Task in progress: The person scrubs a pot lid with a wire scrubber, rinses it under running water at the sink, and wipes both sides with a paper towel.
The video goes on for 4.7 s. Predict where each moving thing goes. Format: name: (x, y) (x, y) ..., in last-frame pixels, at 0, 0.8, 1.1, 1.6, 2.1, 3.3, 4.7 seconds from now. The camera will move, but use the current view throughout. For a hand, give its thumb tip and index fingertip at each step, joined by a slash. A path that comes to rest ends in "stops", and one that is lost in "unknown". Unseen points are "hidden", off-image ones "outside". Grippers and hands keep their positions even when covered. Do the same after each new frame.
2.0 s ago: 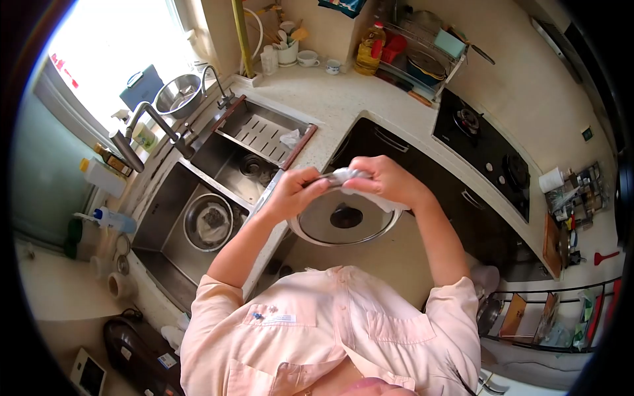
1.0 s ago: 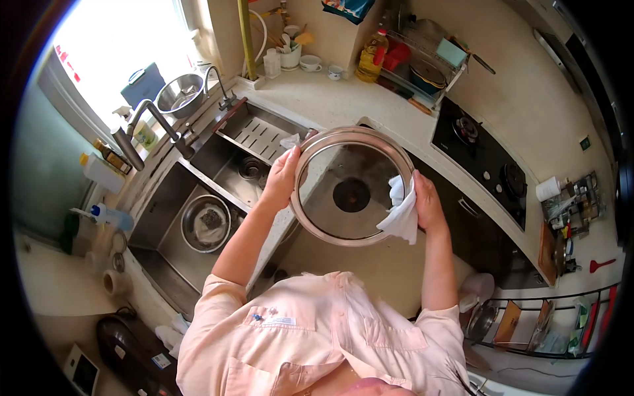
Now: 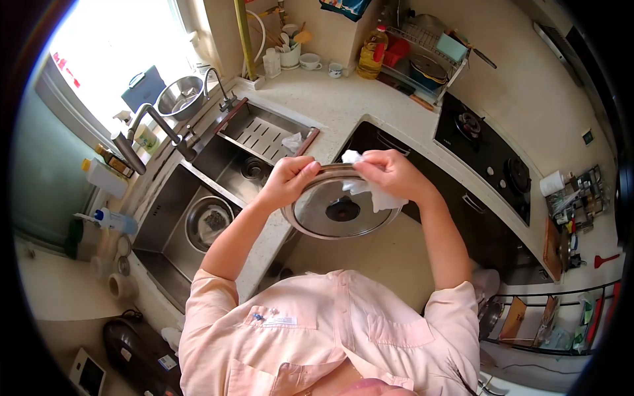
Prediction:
glass pot lid with steel rim and black knob: (342, 202) (367, 167) (352, 178) (324, 174) (283, 164) (281, 160) (299, 183)
white paper towel: (374, 186) (399, 208) (413, 190) (339, 138) (330, 156) (321, 160) (367, 142)
left hand: (316, 164)/(311, 177) (301, 153)/(315, 157) (290, 154)/(301, 164) (267, 164)/(284, 169) (231, 171)/(247, 175) (235, 167)/(251, 175) (271, 215)/(283, 195)
right hand: (357, 167)/(362, 177) (429, 184)/(410, 180) (434, 167)/(421, 165) (316, 173)/(322, 159) (311, 183)/(310, 171) (303, 176)/(305, 157) (356, 165)/(353, 153)

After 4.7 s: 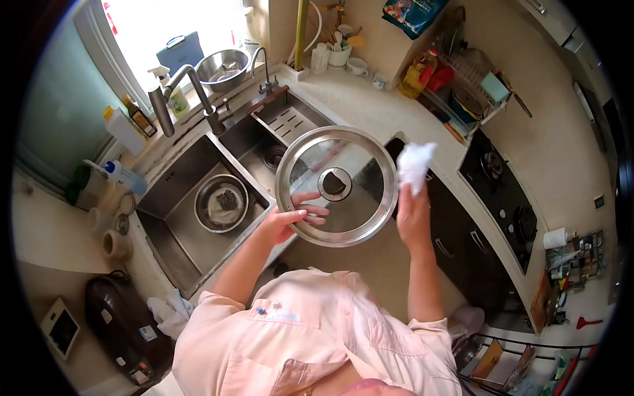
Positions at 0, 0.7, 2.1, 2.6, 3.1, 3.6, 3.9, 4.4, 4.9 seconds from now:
glass pot lid with steel rim and black knob: (337, 186) (361, 204) (349, 187) (355, 186) (358, 181) (368, 195) (366, 187) (365, 206) (364, 186)
white paper towel: (415, 164) (335, 169) (361, 173) (365, 220) (387, 209) (384, 178) (364, 163) (403, 197) (369, 220)
left hand: (303, 212)/(316, 195) (324, 220)/(341, 208) (335, 219)/(342, 197) (326, 230)/(330, 202) (339, 218)/(341, 190) (347, 232)/(355, 206) (343, 225)/(351, 206) (334, 234)/(345, 212) (342, 218)/(345, 193)
right hand: (402, 184)/(399, 172) (352, 192)/(339, 182) (365, 158)/(372, 157) (323, 218)/(322, 212) (383, 204)/(386, 201) (398, 156)/(399, 155) (348, 183)/(343, 174) (398, 208)/(398, 202) (364, 232)/(363, 228)

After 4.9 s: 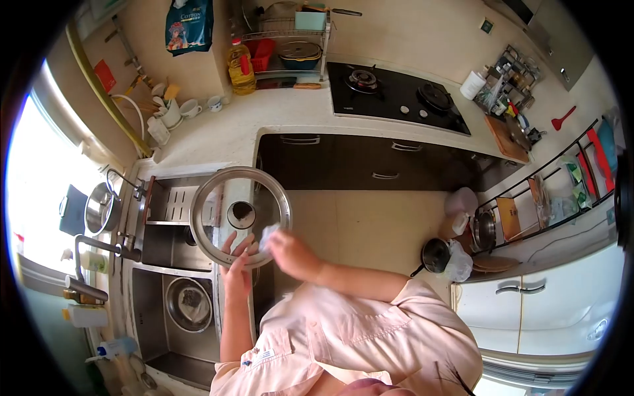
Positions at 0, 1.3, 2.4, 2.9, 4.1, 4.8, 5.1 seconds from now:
glass pot lid with steel rim and black knob: (241, 217) (288, 194) (271, 110) (284, 83) (264, 70) (265, 76) (264, 76)
white paper towel: (268, 238) (330, 195) (260, 101) (315, 61) (281, 78) (282, 74) (284, 92)
left hand: (246, 257)/(235, 234) (289, 239)/(281, 213) (244, 119)/(253, 123) (251, 97)/(250, 93) (247, 90)/(250, 92) stops
right hand: (273, 250)/(271, 247) (333, 187)/(336, 177) (269, 100)/(269, 99) (315, 55)/(311, 61) (294, 84)/(286, 73) (289, 77)/(283, 70) (292, 88)/(283, 80)

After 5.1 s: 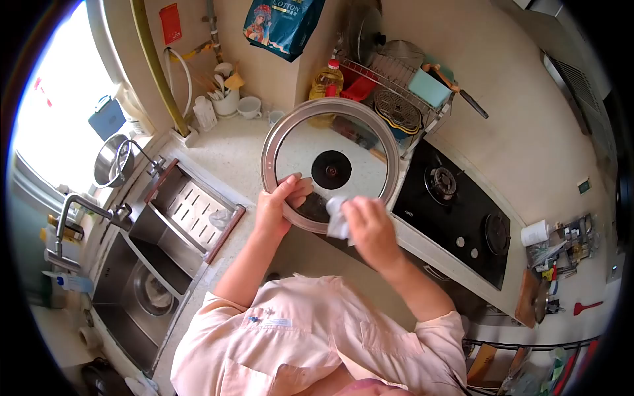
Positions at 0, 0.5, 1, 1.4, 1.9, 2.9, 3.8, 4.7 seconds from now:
glass pot lid with steel rim and black knob: (330, 165) (337, 169) (344, 183) (335, 169) (332, 162) (352, 187) (331, 165) (327, 174)
white paper towel: (338, 216) (363, 179) (367, 157) (374, 170) (356, 205) (376, 164) (299, 189) (347, 152)
left hand: (292, 178)/(299, 175) (297, 180)/(303, 178) (304, 185)/(309, 184) (293, 176)/(299, 174) (292, 173)/(298, 170) (321, 184)/(323, 182) (265, 160)/(299, 170) (272, 164)/(301, 178)
right hand: (352, 214)/(347, 199) (370, 188)/(366, 171) (375, 169)/(368, 149) (369, 192)/(377, 163) (362, 208)/(359, 191) (377, 153)/(368, 151) (301, 207)/(296, 195) (357, 160)/(355, 155)

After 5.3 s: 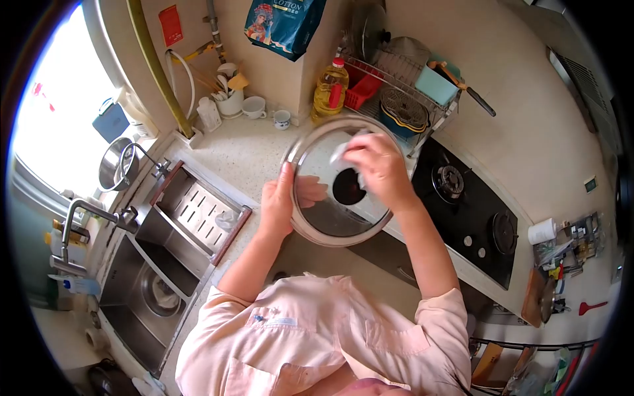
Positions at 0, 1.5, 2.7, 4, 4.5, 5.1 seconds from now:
glass pot lid with steel rim and black knob: (344, 180) (330, 182) (362, 170) (399, 129) (409, 127) (409, 105)
white paper towel: (348, 153) (316, 146) (399, 199) (444, 127) (431, 114) (405, 98)
left hand: (285, 163)/(314, 179) (309, 189)/(311, 190) (323, 206)/(309, 168) (363, 123)/(368, 130) (382, 114)/(387, 123) (381, 94)/(386, 103)
right hand: (357, 161)/(349, 155) (327, 150)/(329, 145) (413, 184)/(405, 181) (441, 139)/(438, 129) (427, 110)/(428, 107) (402, 104)/(402, 106)

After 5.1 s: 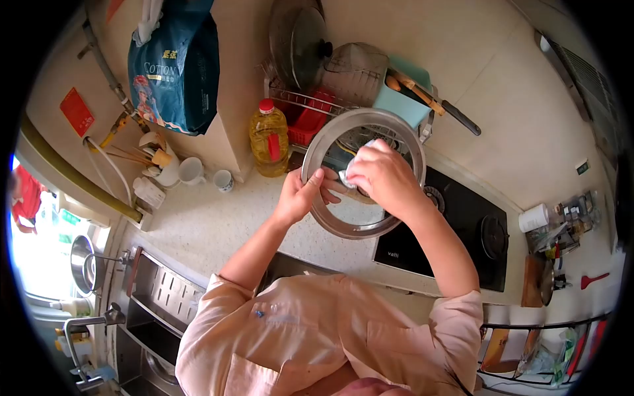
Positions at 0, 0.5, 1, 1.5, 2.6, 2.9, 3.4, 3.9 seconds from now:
glass pot lid with steel rim and black knob: (364, 173) (356, 146) (402, 176) (390, 133) (395, 141) (389, 138) (394, 138) (402, 153)
white paper towel: (357, 170) (408, 238) (430, 240) (453, 202) (377, 200) (376, 206) (374, 195) (376, 207)
left hand: (321, 169)/(332, 174) (294, 149)/(314, 154) (360, 241)/(368, 192) (347, 164)/(349, 158) (335, 150)/(347, 155) (327, 146)/(339, 153) (323, 147)/(340, 153) (303, 150)/(348, 162)
right hand: (352, 183)/(354, 185) (412, 221)/(414, 215) (450, 215)/(441, 199) (481, 200)/(476, 193) (372, 207)/(375, 199) (384, 207)/(389, 200) (376, 207)/(380, 194) (376, 206)/(380, 194)

